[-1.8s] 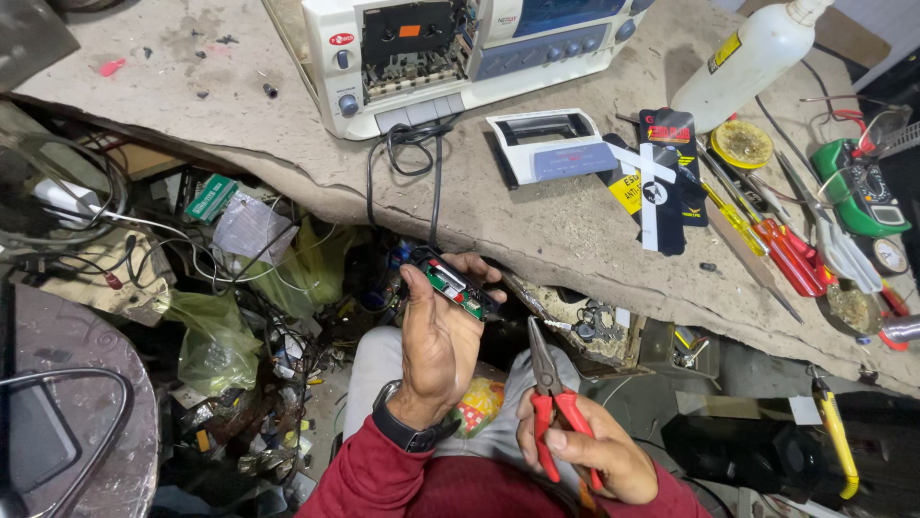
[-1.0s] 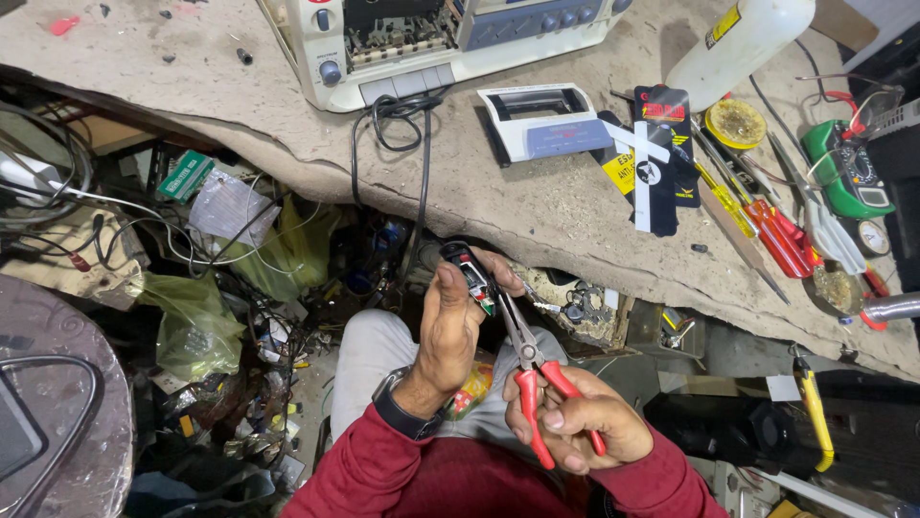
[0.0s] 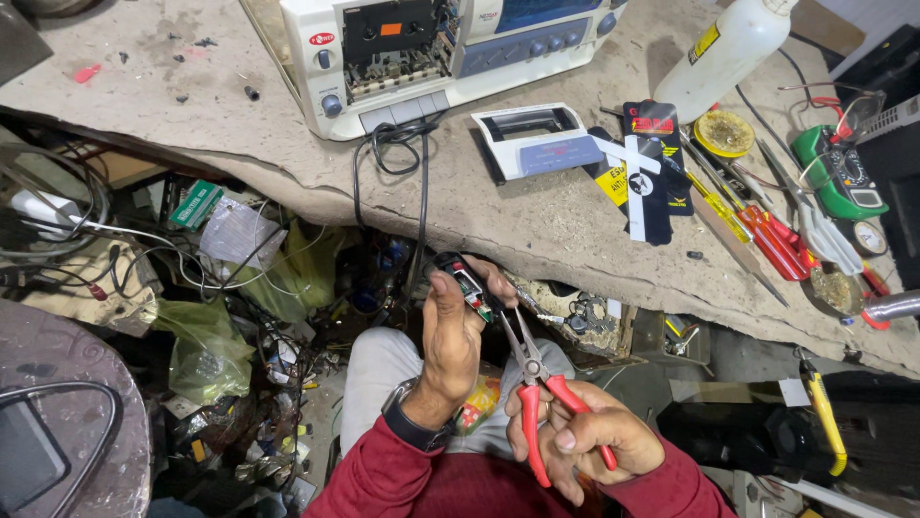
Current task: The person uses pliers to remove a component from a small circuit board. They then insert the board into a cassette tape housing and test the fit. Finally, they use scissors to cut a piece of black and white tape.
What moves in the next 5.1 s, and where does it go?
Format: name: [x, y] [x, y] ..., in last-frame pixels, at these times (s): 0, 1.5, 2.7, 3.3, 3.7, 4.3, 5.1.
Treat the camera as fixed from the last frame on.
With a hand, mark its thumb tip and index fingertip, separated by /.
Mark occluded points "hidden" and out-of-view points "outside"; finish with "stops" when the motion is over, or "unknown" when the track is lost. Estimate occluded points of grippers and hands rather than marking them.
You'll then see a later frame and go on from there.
red-handled needle-nose pliers: [538, 378] [526, 385] [522, 396] [542, 378] [534, 380] stops
small green circuit board with black faceplate: [467, 288] [466, 297] [418, 271] [463, 285] [470, 306] [486, 315] [491, 315]
left hand: [429, 277]/[490, 281] [433, 306]/[485, 286] [362, 251]/[426, 251] [438, 270]/[471, 264] [509, 322]/[496, 303] [472, 308]/[500, 304] [488, 321]/[503, 299]
right hand: [570, 436]/[516, 407] [544, 438]/[511, 420] [529, 426]/[509, 425] [534, 424]/[514, 380] [534, 424]/[512, 386] [543, 422]/[516, 440] [545, 424]/[512, 407]

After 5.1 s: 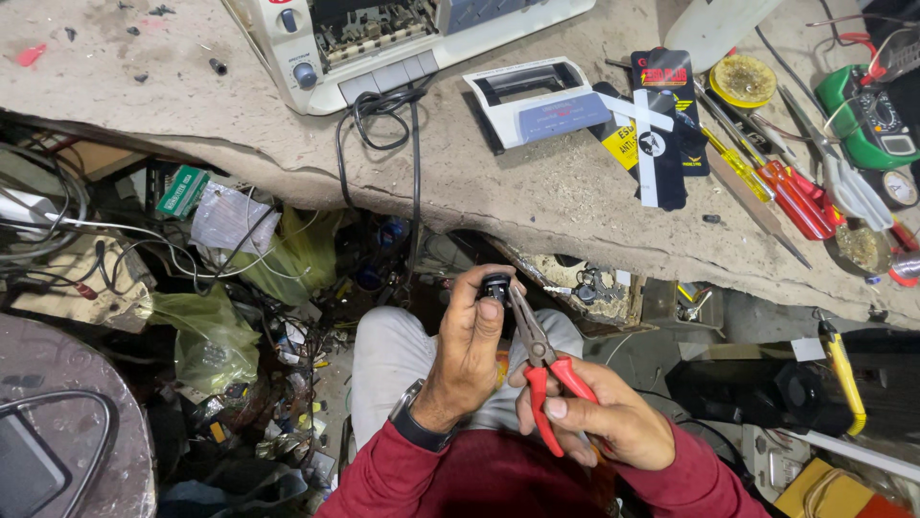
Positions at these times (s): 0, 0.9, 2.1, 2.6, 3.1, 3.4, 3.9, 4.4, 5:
red-handled needle-nose pliers: [543, 361] [566, 371] [548, 363] [542, 365] [550, 363] [548, 362] [558, 356] [527, 358] [525, 354]
small green circuit board with black faceplate: [496, 294] [519, 306] [499, 309] [502, 303] [504, 300] [505, 299] [441, 267] [473, 286] [473, 293]
left hand: [493, 301]/[508, 273] [521, 320]/[524, 288] [474, 285]/[509, 286] [484, 290]/[511, 279] [493, 296]/[514, 281] [498, 306]/[517, 281] [387, 242]/[429, 230] [449, 263]/[479, 252] [462, 281]/[490, 276]
right hand: [560, 405]/[524, 385] [561, 398]/[544, 388] [573, 396]/[540, 407] [553, 398]/[523, 391] [570, 392]/[548, 411] [576, 383]/[533, 392] [571, 395]/[535, 385] [550, 410]/[526, 426] [554, 374]/[525, 397]

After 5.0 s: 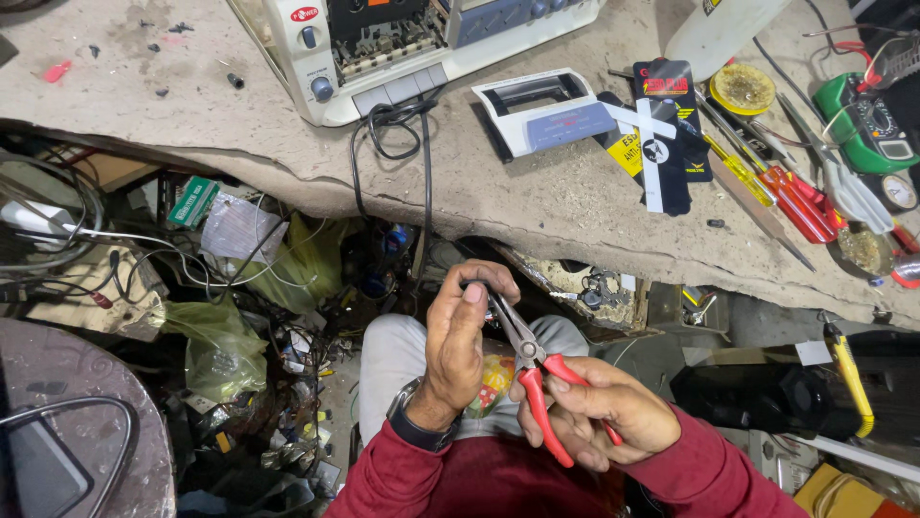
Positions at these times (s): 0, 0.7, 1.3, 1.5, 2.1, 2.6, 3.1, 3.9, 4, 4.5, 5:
red-handled needle-nose pliers: [535, 361] [542, 369] [543, 366] [542, 370] [550, 378] [544, 374] [540, 372] [541, 375] [542, 375] [553, 385] [553, 379]
small green circuit board with black faceplate: [484, 301] [484, 303] [495, 311] [494, 312] [493, 305] [496, 308] [494, 312] [505, 319] [505, 316] [465, 292] [478, 307]
left hand: [474, 288]/[501, 284] [454, 270]/[489, 267] [479, 284]/[509, 285] [480, 286]/[508, 292] [467, 269]/[502, 271] [468, 274]/[501, 279] [472, 275]/[501, 282] [490, 296]/[517, 299] [490, 299]/[518, 295] [438, 273]/[482, 288] [433, 281]/[490, 293]
right hand: [564, 381]/[535, 404] [570, 410]/[545, 424] [563, 388]/[550, 430] [567, 385]/[548, 426] [570, 413]/[540, 436] [560, 404]/[539, 431] [555, 391]/[541, 422] [561, 397]/[534, 410] [555, 397]/[537, 409] [560, 412]/[548, 422] [562, 439]/[532, 430]

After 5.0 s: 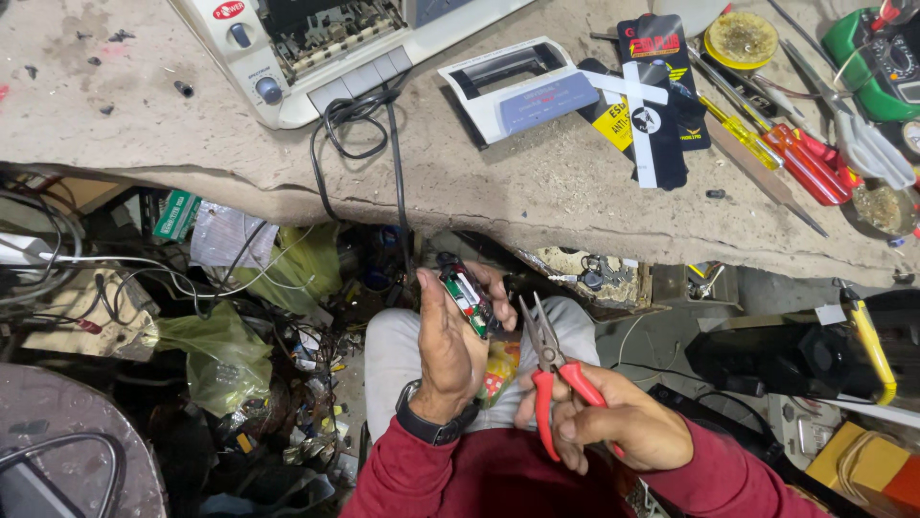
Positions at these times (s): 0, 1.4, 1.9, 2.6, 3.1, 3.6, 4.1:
red-handled needle-nose pliers: [552, 364] [534, 375] [538, 378] [540, 388] [563, 365] [555, 363] [545, 378]
small green circuit board with black faceplate: [467, 298] [477, 311] [484, 308] [482, 335] [464, 302] [479, 305] [482, 306]
left hand: [416, 276]/[478, 282] [460, 311]/[496, 298] [480, 324]/[501, 298] [481, 353]/[494, 312] [426, 293]/[472, 288] [431, 287]/[482, 283] [446, 288]/[495, 289]
right hand: [564, 426]/[535, 417] [551, 399]/[530, 414] [536, 406]/[528, 410] [561, 404]/[528, 419] [559, 393]/[548, 387] [574, 426]/[539, 401] [575, 434]/[542, 428]

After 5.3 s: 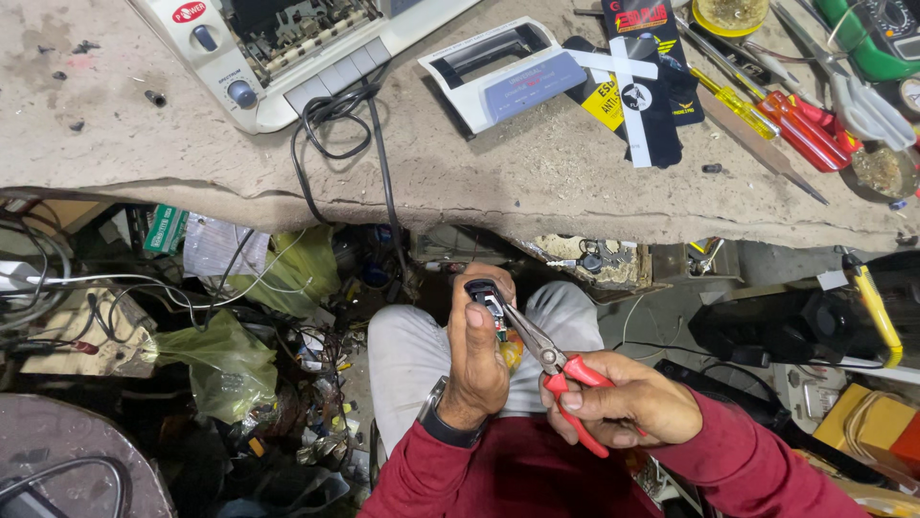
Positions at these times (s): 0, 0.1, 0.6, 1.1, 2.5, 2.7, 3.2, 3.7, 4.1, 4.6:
red-handled needle-nose pliers: [558, 367] [557, 367] [548, 362] [551, 361] [586, 361] [584, 370] [579, 371] [583, 364] [600, 352] [596, 377]
small green circuit board with black faceplate: [490, 307] [490, 306] [484, 298] [489, 292] [501, 309] [504, 323] [512, 328] [523, 320] [513, 317] [526, 323]
left hand: [471, 313]/[505, 296] [469, 314]/[505, 296] [466, 304]/[497, 279] [488, 310]/[505, 283] [506, 320]/[516, 296] [523, 330]/[521, 301] [534, 336]/[529, 309] [534, 330]/[523, 298] [526, 329]/[532, 304] [550, 333]/[542, 297]
right hand: [566, 397]/[559, 413] [576, 399]/[548, 399] [563, 412]/[543, 405] [560, 400]/[555, 399] [587, 429]/[556, 367] [601, 428]/[559, 382] [609, 426]/[564, 394] [585, 404]/[586, 369] [607, 406]/[592, 377] [637, 442]/[605, 428]

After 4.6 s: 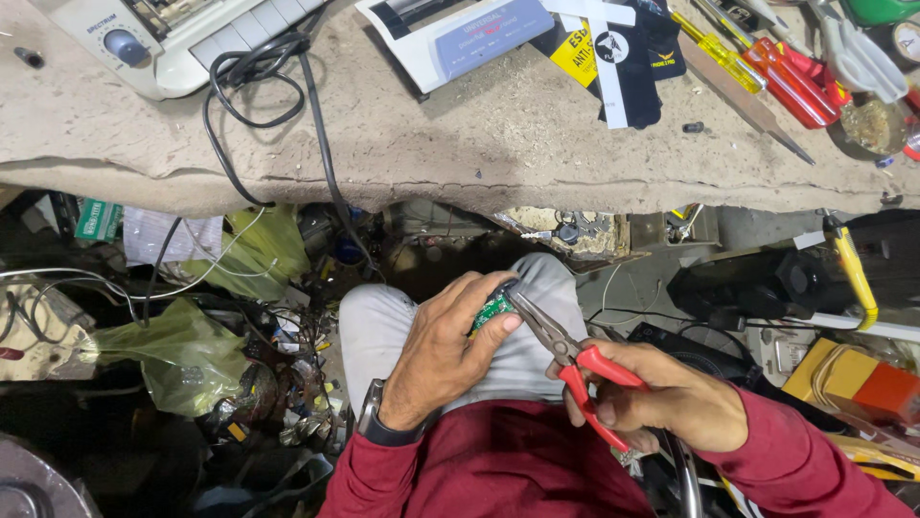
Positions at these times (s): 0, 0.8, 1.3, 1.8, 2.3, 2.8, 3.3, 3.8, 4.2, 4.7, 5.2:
red-handled needle-nose pliers: [571, 358] [572, 338] [586, 332] [570, 345] [567, 354] [570, 341] [567, 359] [568, 357] [591, 347] [582, 322] [570, 344]
small green circuit board with black faceplate: [493, 307] [513, 292] [488, 290] [482, 308] [481, 309] [455, 294] [489, 313] [500, 316] [488, 314] [479, 314] [457, 309]
left hand: [519, 317]/[510, 277] [517, 307]/[505, 263] [504, 296]/[491, 269] [498, 321]/[510, 290] [493, 321]/[511, 295] [473, 295]/[472, 256] [509, 329]/[515, 289] [516, 334]/[513, 295] [508, 324]/[508, 288] [499, 328]/[483, 294] [470, 320]/[460, 290]
right hand: [614, 425]/[581, 411] [568, 377]/[573, 339] [605, 361]/[607, 315] [594, 402]/[565, 380] [606, 415]/[565, 398] [608, 407]/[560, 376] [610, 422]/[570, 402] [580, 401]/[561, 391] [590, 373]/[592, 325] [595, 388]/[565, 350] [593, 398]/[566, 381]

